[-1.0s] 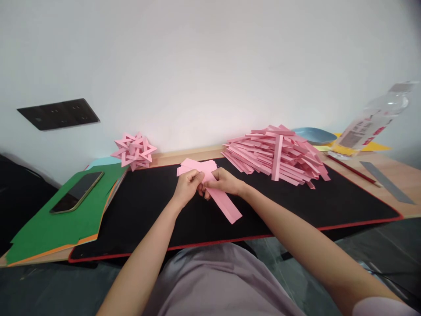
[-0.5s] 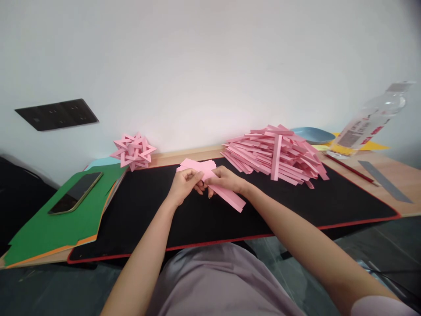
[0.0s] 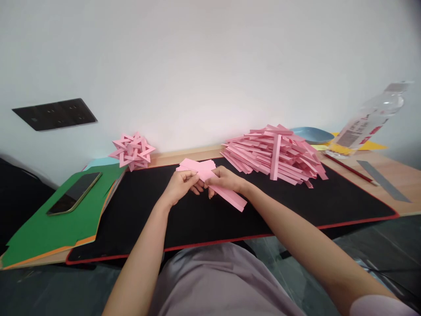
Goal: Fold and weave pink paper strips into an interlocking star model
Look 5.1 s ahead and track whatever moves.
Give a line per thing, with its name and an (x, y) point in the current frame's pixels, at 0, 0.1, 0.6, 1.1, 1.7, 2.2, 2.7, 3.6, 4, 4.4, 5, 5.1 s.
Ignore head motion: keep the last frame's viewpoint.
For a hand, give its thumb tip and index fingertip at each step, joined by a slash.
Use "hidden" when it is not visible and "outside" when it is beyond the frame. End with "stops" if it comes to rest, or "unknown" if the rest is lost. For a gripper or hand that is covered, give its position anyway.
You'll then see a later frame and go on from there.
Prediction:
pink paper strip: (224, 191) (225, 191) (225, 192) (225, 191) (204, 175) (202, 174) (203, 174) (195, 168) (197, 171) (195, 168) stops
left hand: (203, 176)/(203, 184) (203, 175)/(202, 184) (202, 173)/(200, 182) (187, 164)/(189, 169) (193, 165)/(194, 170) (199, 169)/(198, 177) (201, 172)/(198, 179) (200, 171)/(199, 176) (202, 174)/(200, 180) (198, 168)/(198, 174) (198, 168)/(196, 174) (196, 168)/(195, 173)
right hand: (206, 184)/(207, 188) (207, 183)/(207, 188) (206, 183)/(207, 187) (206, 183)/(207, 187) (203, 185)/(200, 186) (202, 185)/(199, 185) (198, 179)/(199, 184) (201, 182)/(198, 183) (198, 181)/(201, 185) (201, 182)/(201, 182) stops

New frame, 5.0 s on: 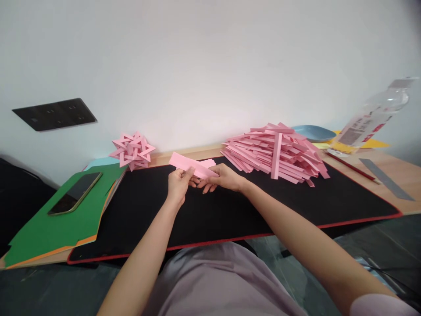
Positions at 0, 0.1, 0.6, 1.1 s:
pink paper strip: (193, 166) (192, 166) (190, 165) (206, 195)
left hand: (198, 168)/(196, 174) (196, 167)/(195, 173) (191, 164)/(192, 167) (211, 182)/(209, 190)

